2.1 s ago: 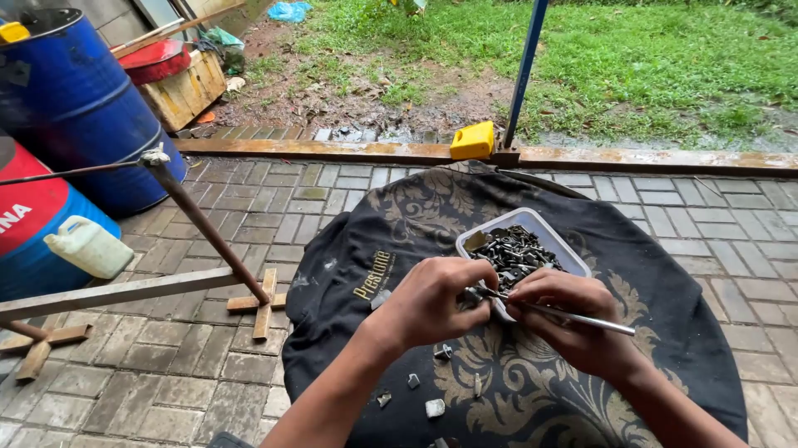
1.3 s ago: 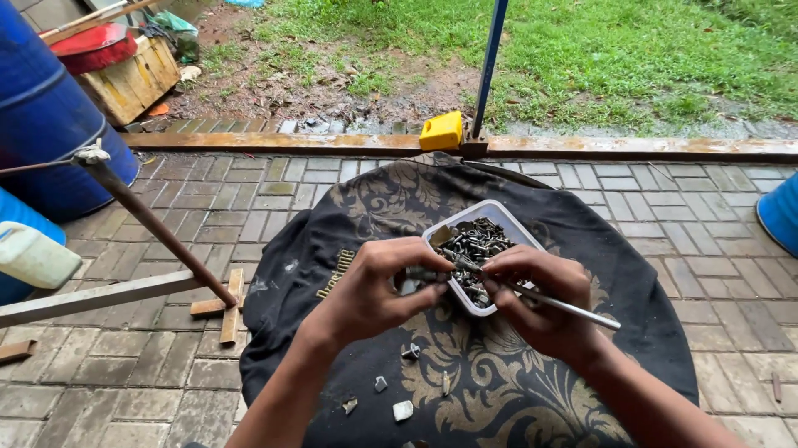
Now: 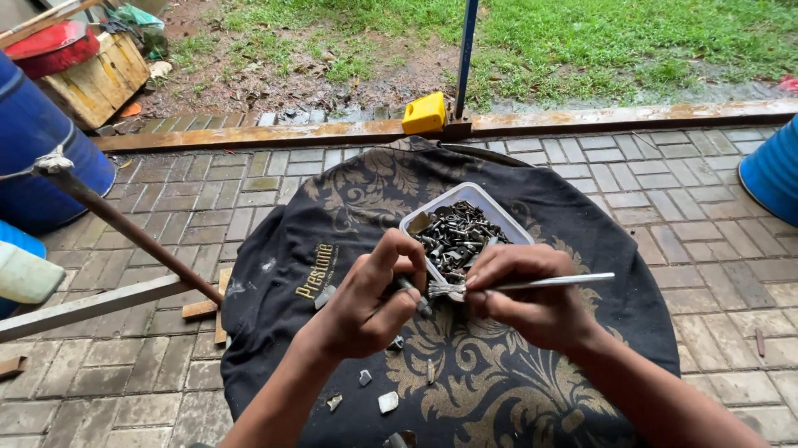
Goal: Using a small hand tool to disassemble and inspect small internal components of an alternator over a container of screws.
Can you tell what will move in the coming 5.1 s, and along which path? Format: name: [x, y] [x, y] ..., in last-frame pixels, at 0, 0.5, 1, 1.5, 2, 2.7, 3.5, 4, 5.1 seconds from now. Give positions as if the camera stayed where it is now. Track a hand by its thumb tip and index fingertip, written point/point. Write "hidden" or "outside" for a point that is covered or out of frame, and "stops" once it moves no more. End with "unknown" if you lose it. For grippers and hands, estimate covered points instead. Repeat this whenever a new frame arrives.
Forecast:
thin brush with white handle: [524, 285] [530, 304] [519, 327] [517, 345] [527, 327] [535, 287] [528, 274] [524, 275] [477, 264]
small metal bolt with nut: [414, 296] [414, 290] [406, 278] [409, 283] [411, 287] [423, 291] [420, 286] [373, 240] [378, 309]
left hand: [411, 293]/[425, 275] [410, 285]/[413, 266] [413, 280]/[412, 263] [411, 280]/[412, 268] [410, 282]/[415, 270] [411, 288]/[421, 272] [421, 290]/[427, 282] [390, 257]/[375, 212] [379, 315]/[380, 312]
right hand: [470, 298]/[468, 294] [472, 299]/[469, 291] [458, 318]/[462, 307] [456, 333]/[457, 322] [464, 323]/[467, 315] [474, 288]/[477, 281] [473, 282]/[476, 276] [443, 269]/[451, 252] [428, 277]/[430, 278]

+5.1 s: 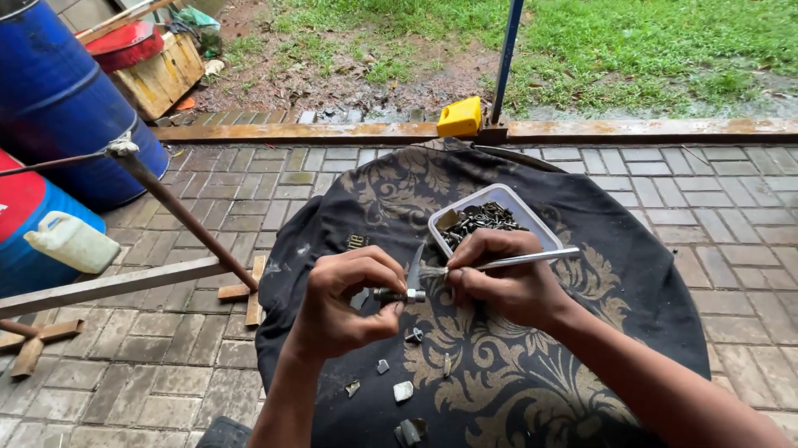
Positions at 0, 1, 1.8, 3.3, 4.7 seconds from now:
thin brush with white handle: [501, 263] [523, 310] [520, 334] [516, 337] [521, 327]
right hand: [451, 272]/[454, 272] [456, 306]/[465, 318] [453, 319]/[462, 326] stops

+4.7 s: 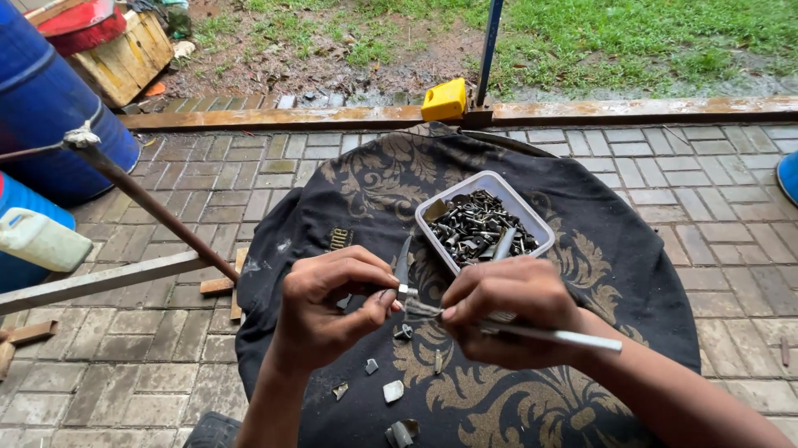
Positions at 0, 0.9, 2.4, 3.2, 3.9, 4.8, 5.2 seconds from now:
thin brush with white handle: [515, 329] [523, 333] [517, 319] [525, 311] [534, 328] [528, 354] [521, 352]
small metal bolt with nut: [397, 291] [404, 300] [404, 299] [408, 302] [410, 307] [408, 294] [405, 291]
left hand: [396, 293]/[397, 288] [404, 303]/[404, 296] [405, 304]/[403, 298] [405, 310]/[406, 306] [400, 317]/[409, 312] [403, 304]/[404, 299] [402, 300]/[401, 295]
right hand: [443, 326]/[454, 324] [447, 322]/[461, 326] [451, 305]/[464, 300] [452, 303]/[472, 303] [459, 320]/[478, 324] [452, 325]/[477, 324] [443, 335]/[466, 325]

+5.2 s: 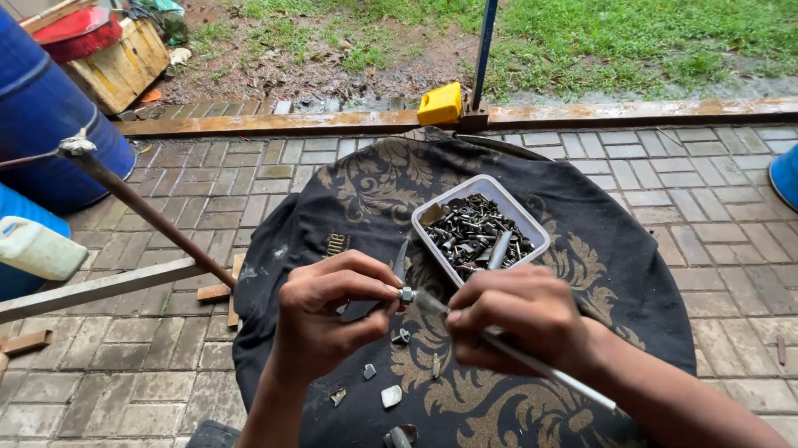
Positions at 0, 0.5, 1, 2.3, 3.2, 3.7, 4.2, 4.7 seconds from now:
thin brush with white handle: [517, 355] [509, 343] [509, 349] [531, 326] [521, 351] [534, 321] [524, 291] [511, 287]
small metal bolt with nut: [401, 295] [404, 295] [407, 296] [409, 311] [412, 307] stops
left hand: [399, 304]/[397, 299] [405, 304]/[404, 303] [405, 304]/[403, 305] [403, 321]/[405, 322] [407, 313]/[406, 309] [410, 317]/[409, 316] [411, 312]/[413, 307] [406, 315]/[411, 308]
right hand: [439, 338]/[462, 328] [439, 321]/[464, 318] [437, 323]/[464, 322] [457, 325]/[476, 329] [450, 326]/[471, 329] [459, 336]/[479, 323] [449, 312]/[455, 278] [457, 323]/[449, 313]

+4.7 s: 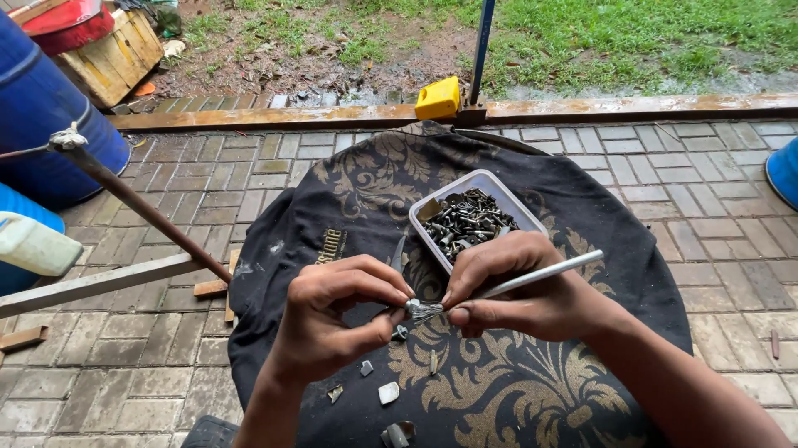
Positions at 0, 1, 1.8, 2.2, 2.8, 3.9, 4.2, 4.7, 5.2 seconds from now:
thin brush with white handle: [509, 285] [525, 299] [519, 294] [513, 287] [518, 326] [544, 305] [538, 299] [533, 280] [525, 297]
small metal bolt with nut: [411, 306] [418, 320] [411, 304] [402, 295] [407, 285] [411, 288] [409, 290] [410, 295] [402, 296]
left hand: [402, 313]/[407, 306] [412, 322]/[419, 316] [409, 318]/[407, 309] [408, 312]/[406, 296] [408, 298]/[405, 288] [411, 302]/[406, 293] [414, 305]/[408, 298] [414, 305]/[407, 305] [395, 309]/[381, 304]
right hand: [453, 322]/[445, 312] [444, 305]/[460, 308] [441, 290]/[465, 289] [460, 295]/[456, 279] [461, 315]/[472, 316] [475, 294]/[492, 297] [473, 301]/[484, 297] [469, 271]/[483, 267] [466, 308]/[478, 302]

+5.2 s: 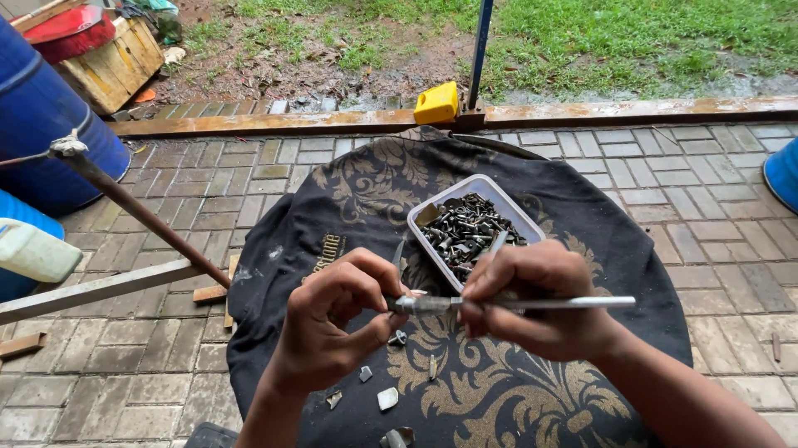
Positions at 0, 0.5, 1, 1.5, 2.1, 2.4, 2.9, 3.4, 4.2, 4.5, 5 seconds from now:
thin brush with white handle: [524, 304] [535, 296] [534, 305] [518, 289] [490, 282] [507, 290] [508, 323] [511, 287] [460, 336] stops
small metal bolt with nut: [401, 304] [401, 312] [404, 324] [408, 310] [420, 298] [417, 283] [418, 293] [408, 302] stops
left hand: [395, 316]/[381, 311] [405, 322]/[383, 338] [412, 337]/[372, 347] [418, 322]/[403, 308] [423, 315]/[407, 319] [416, 299]/[394, 310] [422, 298]/[402, 313] [408, 311]/[388, 318] [401, 302]/[404, 303] [403, 303]/[402, 304] [404, 301]/[390, 312]
right hand: [465, 315]/[477, 308] [473, 300]/[482, 292] [478, 332]/[486, 316] [460, 287]/[450, 289] [437, 286]/[440, 301] [455, 269]/[450, 246] [460, 304]/[460, 304] [464, 290]/[475, 289] [431, 332]/[447, 332] [433, 330]/[452, 335] [430, 333]/[453, 333]

